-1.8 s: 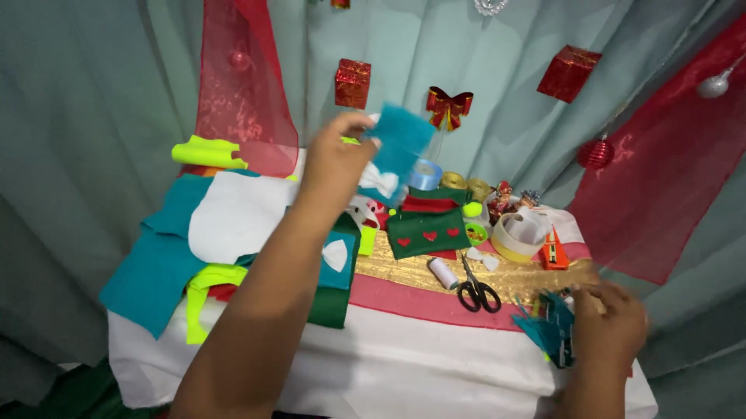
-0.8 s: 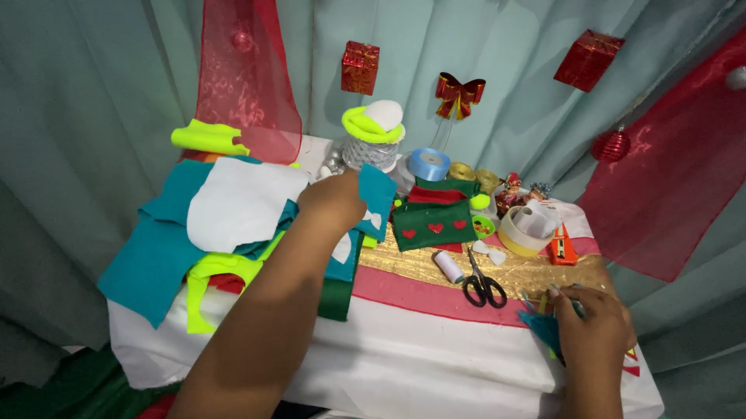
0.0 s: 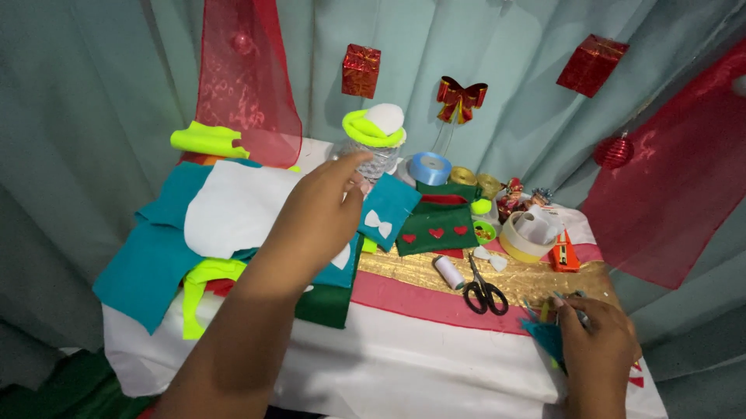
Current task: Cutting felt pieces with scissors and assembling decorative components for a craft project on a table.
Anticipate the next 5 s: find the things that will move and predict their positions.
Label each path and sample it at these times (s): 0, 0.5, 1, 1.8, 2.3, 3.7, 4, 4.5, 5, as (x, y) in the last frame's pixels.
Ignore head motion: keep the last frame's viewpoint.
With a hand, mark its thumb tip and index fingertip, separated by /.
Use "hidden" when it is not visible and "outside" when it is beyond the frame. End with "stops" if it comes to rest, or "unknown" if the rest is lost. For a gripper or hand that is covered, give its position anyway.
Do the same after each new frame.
neon yellow felt piece: (209, 141) (209, 141) (209, 141) (209, 141) (209, 141) (209, 141) (209, 137) (197, 125) (423, 132)
white felt sheet: (237, 208) (237, 208) (237, 208) (237, 208) (237, 208) (211, 193) stops
large teal felt sheet: (157, 249) (157, 249) (157, 249) (157, 249) (157, 249) (217, 239) (199, 246) stops
left hand: (355, 185)/(371, 156) (314, 304)/(316, 294) (329, 312)/(327, 309) (241, 235)/(241, 212) (230, 234)/(229, 219) (175, 200)/(185, 192) (185, 146)/(182, 130) (175, 128)/(185, 123) (410, 92)/(417, 72)
right hand: (563, 304)/(564, 301) (562, 304)/(563, 303) (567, 307)/(563, 298) (559, 303)/(559, 307) (556, 311)/(557, 306) (558, 309)/(556, 306) (556, 309)/(559, 306) (549, 300)/(555, 296) (513, 272)/(526, 273)

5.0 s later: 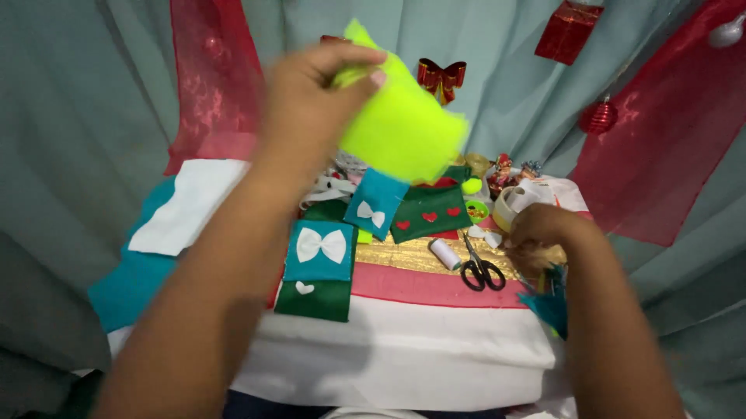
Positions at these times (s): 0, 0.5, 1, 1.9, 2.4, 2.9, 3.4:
neon yellow felt piece: (399, 116) (400, 206) (373, 149) (394, 175) (394, 177) (394, 179) (406, 188)
small white felt bow: (485, 236) (485, 236) (478, 233) (531, 192) (526, 196) (526, 195) (536, 199)
left hand: (380, 78)/(385, 56) (390, 178)/(404, 173) (348, 147)/(373, 132) (380, 163)/(404, 160) (378, 162)/(403, 160) (379, 167)/(401, 161) (388, 178)/(410, 176)
right hand: (508, 246)/(520, 246) (502, 243)/(497, 241) (487, 231)/(486, 228) (550, 200)/(546, 187) (542, 207)/(539, 191) (548, 203)/(545, 189) (737, 277)/(739, 251)

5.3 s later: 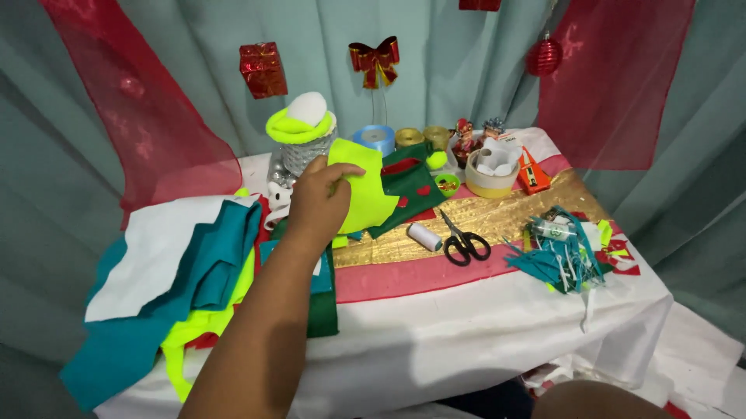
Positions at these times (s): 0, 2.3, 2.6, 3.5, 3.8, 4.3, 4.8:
neon yellow felt piece: (359, 186) (357, 195) (372, 182) (356, 175) (371, 170) (369, 186) (381, 214)
black-handled scissors: (462, 240) (462, 240) (462, 240) (462, 240) (446, 236) (450, 236) (413, 157)
left hand: (337, 183)/(362, 174) (339, 187)/(361, 176) (364, 167)/(370, 148) (349, 173)/(333, 138) (356, 174)/(363, 148) (348, 190)/(368, 154) (365, 202)/(385, 167)

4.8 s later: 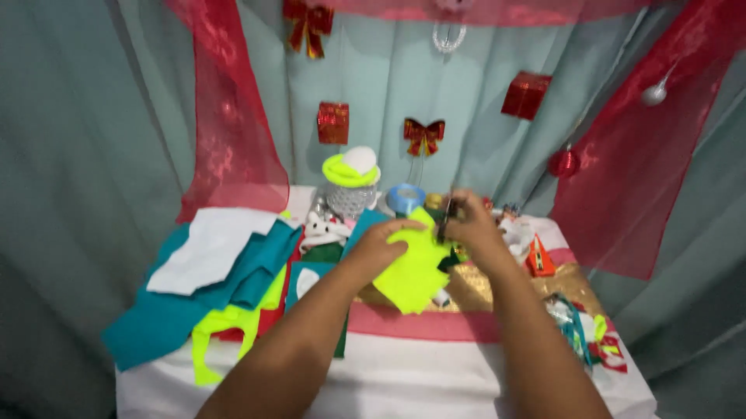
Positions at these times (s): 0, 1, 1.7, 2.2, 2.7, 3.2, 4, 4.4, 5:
neon yellow felt piece: (414, 262) (425, 242) (417, 248) (427, 237) (437, 223) (415, 236) (441, 214) (424, 217) (402, 220)
black-handled scissors: (445, 221) (476, 212) (462, 219) (469, 213) (473, 216) (462, 214) (473, 219) (465, 220) (440, 224)
left hand: (403, 249)/(425, 224) (396, 231)/(402, 202) (400, 236)/(407, 203) (394, 228)/(398, 204) (428, 246)/(418, 195) (403, 235)/(387, 185) (426, 246)/(432, 216) (416, 242)/(430, 217) (407, 236)/(410, 207)
right hand: (433, 223)/(446, 195) (460, 214)/(482, 197) (447, 221)/(468, 200) (464, 227)/(474, 201) (461, 214)/(483, 202) (446, 219)/(471, 207) (444, 221)/(470, 204) (437, 225)/(461, 205) (425, 235)/(441, 212)

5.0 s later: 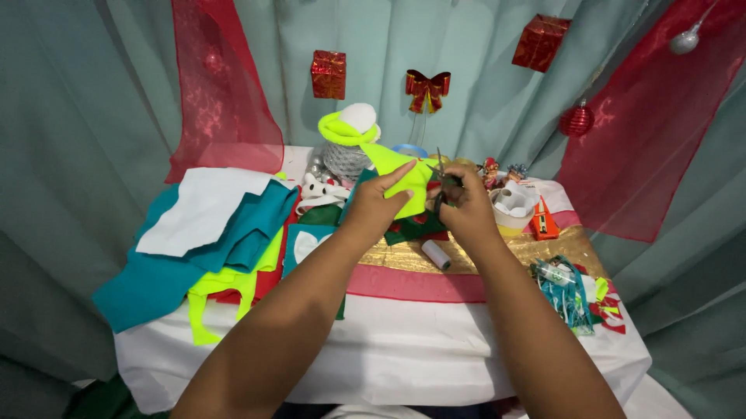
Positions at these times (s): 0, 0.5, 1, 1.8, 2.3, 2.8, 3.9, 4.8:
neon yellow felt piece: (403, 179) (410, 188) (401, 190) (412, 184) (412, 197) (419, 201) (395, 174) (404, 181)
black-handled scissors: (443, 184) (479, 185) (594, 250) (465, 176) (450, 189) (466, 182) (461, 203) (444, 225)
left hand: (408, 197)/(412, 165) (416, 198)/(419, 167) (411, 197)/(416, 192) (407, 205)/(421, 180) (415, 202)/(428, 187) (420, 197)/(426, 183) (396, 179)/(403, 156) (398, 188)/(402, 156)
right hand: (427, 196)/(444, 171) (479, 207)/(483, 175) (596, 265)/(593, 239) (435, 180)/(458, 163) (429, 199)/(442, 174) (451, 191)/(463, 165) (441, 211)/(453, 194) (427, 235)/(428, 222)

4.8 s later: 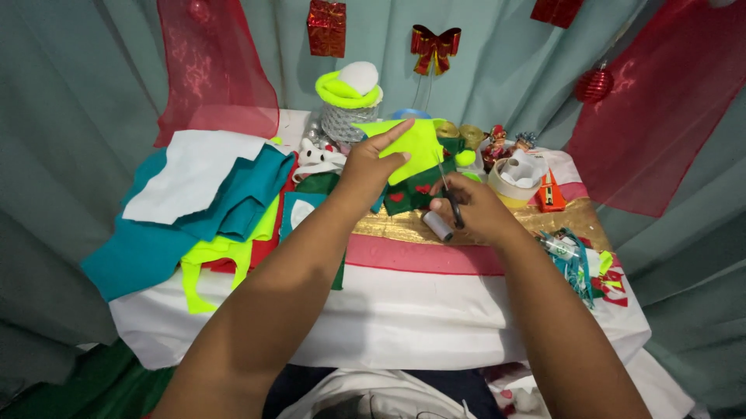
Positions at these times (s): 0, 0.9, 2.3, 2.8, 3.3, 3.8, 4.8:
neon yellow felt piece: (408, 147) (408, 145) (412, 143) (412, 149) (419, 154) (421, 158) (413, 151)
black-handled scissors: (449, 194) (453, 192) (458, 189) (460, 190) (462, 187) (459, 187) (461, 182)
left hand: (401, 154)/(407, 119) (400, 164)/(413, 124) (399, 161)/(409, 120) (403, 167)/(414, 125) (408, 170)/(422, 131) (409, 174)/(421, 136) (401, 169)/(412, 128)
right hand: (430, 204)/(431, 191) (434, 200)/(437, 187) (438, 198)/(439, 186) (437, 197)/(440, 184) (438, 194)/(441, 182) (433, 193)/(438, 180) (441, 192)/(442, 185)

